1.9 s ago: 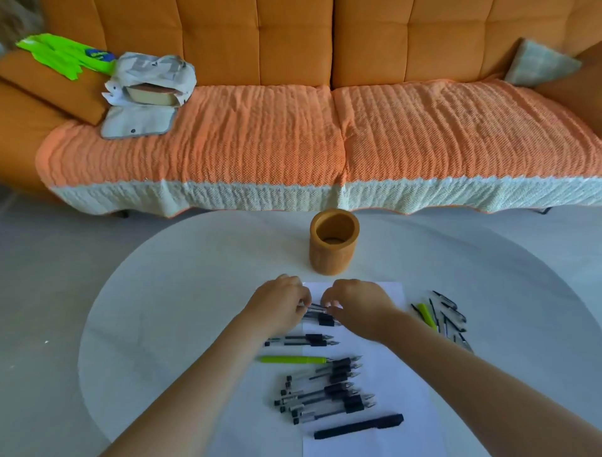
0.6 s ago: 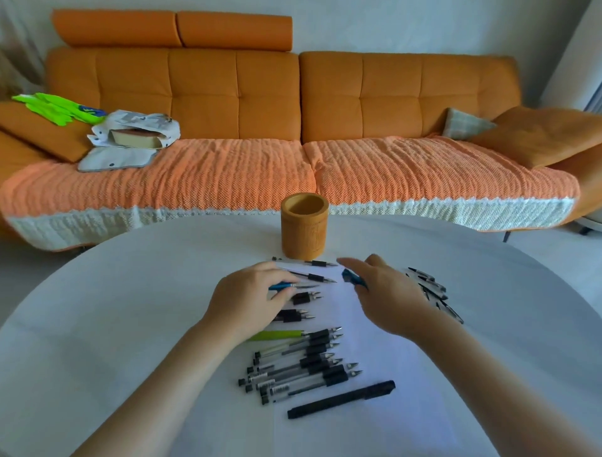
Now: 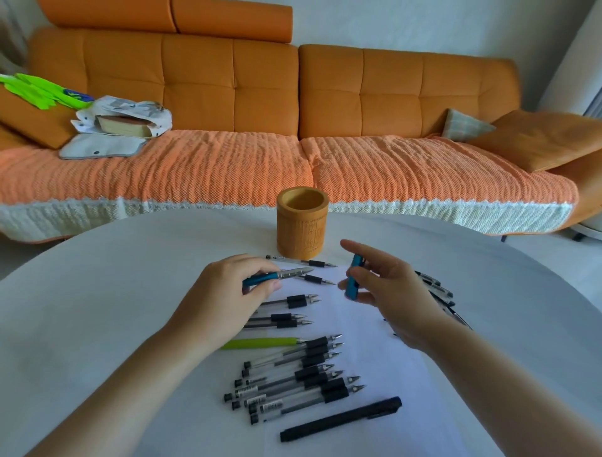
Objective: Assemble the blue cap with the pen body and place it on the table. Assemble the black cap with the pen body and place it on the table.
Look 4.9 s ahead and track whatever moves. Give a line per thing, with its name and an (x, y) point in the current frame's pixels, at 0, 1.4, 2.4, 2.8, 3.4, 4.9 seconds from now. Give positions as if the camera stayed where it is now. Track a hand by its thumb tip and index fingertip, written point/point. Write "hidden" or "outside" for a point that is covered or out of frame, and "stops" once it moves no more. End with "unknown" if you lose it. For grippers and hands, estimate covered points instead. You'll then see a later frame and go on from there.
blue pen body: (273, 276) (308, 289) (301, 272) stops
blue pen cap: (355, 277) (334, 287) (329, 275) stops
clear pen with black grip: (309, 278) (309, 278) (309, 278) (310, 282) (335, 297) (313, 291)
clear cap with black clip: hidden hidden hidden (404, 325) (395, 319) (332, 290)
left hand: (277, 281)/(282, 271) (309, 295)/(321, 283) (293, 281)/(295, 268) (297, 277)/(300, 276) (327, 292)/(333, 291) (310, 291)/(313, 290)
right hand: (351, 272)/(340, 246) (330, 287)/(324, 292) (334, 270)/(324, 260) (378, 268)/(363, 268) (399, 316)/(391, 318) (339, 289)/(333, 295)

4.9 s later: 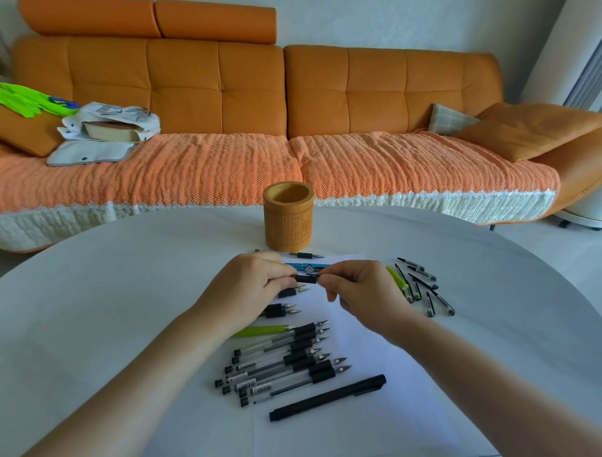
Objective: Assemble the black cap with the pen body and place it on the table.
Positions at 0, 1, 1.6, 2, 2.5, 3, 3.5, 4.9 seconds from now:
clear pen with black grip: (297, 278) (273, 270) (278, 277) stops
clear pen with black grip: (292, 254) (292, 254) (282, 256) (292, 249) (331, 282) (328, 286) (324, 282) (307, 289)
clear cap with black clip: (397, 320) (397, 320) (397, 320) (397, 320) (397, 320) (396, 319) (362, 287) (330, 290)
left hand: (296, 279)/(299, 278) (261, 270)/(285, 260) (258, 260)/(269, 250) (282, 252)/(281, 238) (333, 278)/(330, 277) (331, 284)/(331, 277) (324, 279)/(326, 274) (303, 291)/(312, 282)
right hand: (324, 276)/(318, 282) (316, 266)/(314, 259) (305, 247)/(308, 255) (320, 243)/(316, 247) (377, 283)/(371, 274) (396, 313)/(390, 307) (365, 282)/(360, 278) (330, 286)/(324, 288)

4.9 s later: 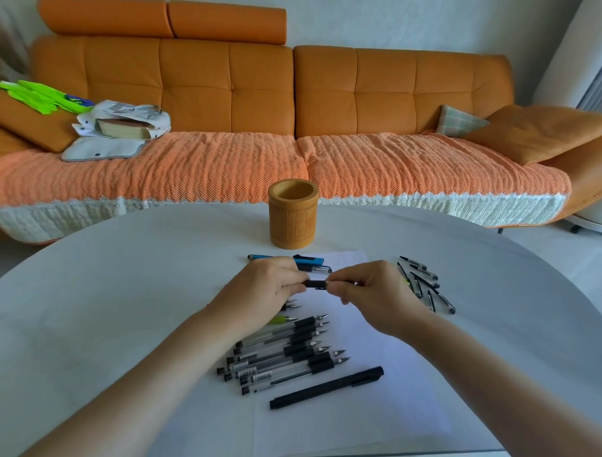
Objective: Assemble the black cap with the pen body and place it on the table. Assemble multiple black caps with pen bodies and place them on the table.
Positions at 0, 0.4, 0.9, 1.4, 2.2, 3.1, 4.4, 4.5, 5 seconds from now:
clear pen with black grip: (309, 284) (305, 277) (297, 266) (289, 266) hidden hidden hidden hidden hidden
clear cap with black clip: (331, 285) (330, 280) (332, 263) (320, 268) hidden hidden hidden hidden hidden
clear pen with black grip: (273, 278) (273, 278) (273, 278) (268, 289) (343, 290) (309, 277) (293, 289) (288, 285) (288, 272)
clear cap with black clip: hidden hidden hidden hidden (414, 292) (359, 283) (319, 292) (315, 290) (324, 273)
left hand: (305, 285)/(314, 277) (302, 279)/(312, 271) (265, 276)/(268, 276) (258, 288)/(267, 285) (339, 282)/(341, 281) (306, 276)/(312, 269) (291, 287)/(298, 276) (290, 284)/(294, 262) (259, 281)/(267, 271)
right hand: (332, 281)/(325, 283) (328, 278)/(323, 285) (332, 258)/(326, 257) (312, 262)/(307, 259) (401, 281)/(400, 296) (350, 276)/(350, 271) (316, 286)/(312, 289) (314, 281)/(312, 280) (322, 265)/(322, 263)

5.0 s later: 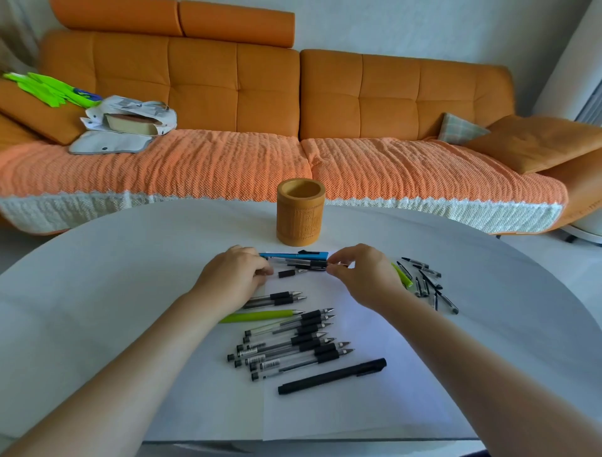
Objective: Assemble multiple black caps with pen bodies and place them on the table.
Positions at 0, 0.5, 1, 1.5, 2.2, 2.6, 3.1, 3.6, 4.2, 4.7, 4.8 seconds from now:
clear pen with black grip: (299, 264) (299, 284) (299, 284) (299, 284) (299, 284) (299, 284) (299, 284) (299, 284) hidden hidden hidden
clear cap with black clip: (334, 266) (322, 288) (322, 288) (322, 288) (322, 288) (322, 288) (322, 288) (322, 288) hidden hidden hidden
clear pen with black grip: (278, 274) (273, 274) (342, 285) (341, 283) (300, 266) (299, 269) (302, 270) (301, 272) (292, 273) (290, 275) hidden
clear cap with black clip: hidden hidden (401, 278) (385, 280) (331, 267) (323, 269) (322, 275) (333, 275) (322, 274) hidden hidden
clear pen with black grip: (270, 297) (270, 297) (270, 297) (270, 297) (270, 297) (270, 297) (270, 297) (270, 297) (270, 297) (281, 294) (289, 287)
left hand: (267, 275)/(275, 266) (257, 274)/(272, 270) (336, 277)/(339, 277) (331, 277)/(337, 271) (298, 266)/(306, 263) (295, 265)/(300, 271) (299, 272)/(306, 264) (278, 278)/(288, 258) (278, 273)/(281, 269) (282, 292)/(281, 291) (292, 286)/(288, 282)
right hand: (328, 261)/(328, 259) (321, 270)/(317, 261) (403, 278)/(398, 278) (399, 277)/(383, 272) (345, 260)/(332, 261) (328, 268)/(323, 262) (326, 272)/(322, 284) (330, 269)/(329, 266) (317, 268)/(311, 266) (298, 285)/(295, 287) (306, 278)/(303, 280)

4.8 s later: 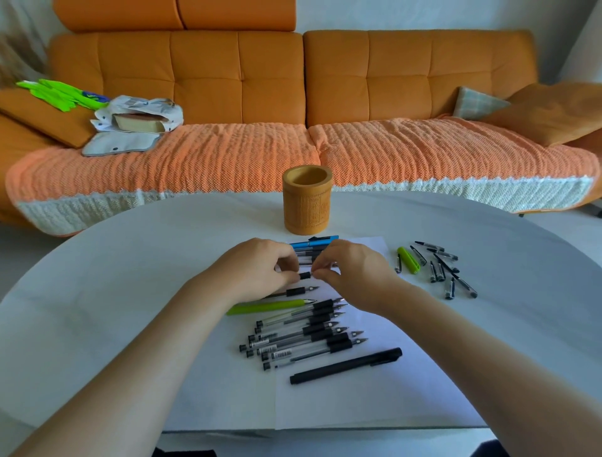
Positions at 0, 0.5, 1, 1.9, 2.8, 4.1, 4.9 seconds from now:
clear pen with black grip: (298, 276) (347, 274) (339, 268) (319, 257) (309, 257) hidden hidden
clear cap with black clip: (399, 264) (399, 264) (391, 266) (351, 254) (333, 256) hidden hidden
clear pen with black grip: (287, 293) (287, 293) (287, 293) (287, 293) (287, 293) (356, 275) (352, 279)
clear cap with black clip: hidden hidden hidden hidden hidden (434, 266) (404, 272)
left hand: (300, 275)/(296, 272) (350, 271)/(352, 268) (340, 266)/(344, 264) (320, 261)/(327, 257) (305, 256)/(321, 248) (362, 270)/(361, 274) (362, 280)/(367, 270)
right hand: (314, 267)/(312, 269) (407, 255)/(388, 249) (393, 262)/(378, 261) (357, 258)/(353, 250) (336, 256)/(334, 252) (431, 268)/(432, 263) (411, 267)/(395, 267)

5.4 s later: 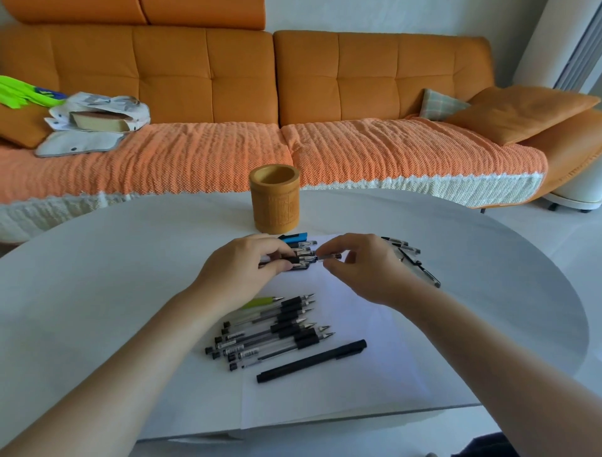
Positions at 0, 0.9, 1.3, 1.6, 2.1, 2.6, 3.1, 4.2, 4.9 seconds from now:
clear pen with black grip: (284, 260) (274, 258) (271, 271) (273, 274) (280, 273) (280, 273) hidden hidden hidden
clear cap with black clip: (327, 257) (298, 258) (298, 270) (304, 273) (300, 272) (300, 272) hidden hidden hidden
clear pen with black grip: (269, 310) (269, 310) (269, 310) (269, 310) (269, 310) (277, 305) (321, 267) (297, 265) (279, 264)
clear cap with black clip: hidden hidden hidden hidden hidden hidden (390, 255) (349, 245) (307, 260)
left hand: (291, 261)/(296, 253) (276, 262)/(285, 251) (273, 277)/(279, 263) (250, 275)/(263, 274) (264, 291)/(264, 287) (277, 299)/(282, 289) (325, 263)/(330, 264) (300, 265)/(305, 264) (280, 264)/(288, 262)
right hand: (326, 257)/(316, 253) (295, 255)/(295, 263) (291, 266)/(289, 266) (294, 271)/(298, 268) (294, 285)/(292, 286) (308, 293)/(306, 295) (374, 250)/(365, 250) (353, 250)/(353, 247) (313, 261)/(308, 256)

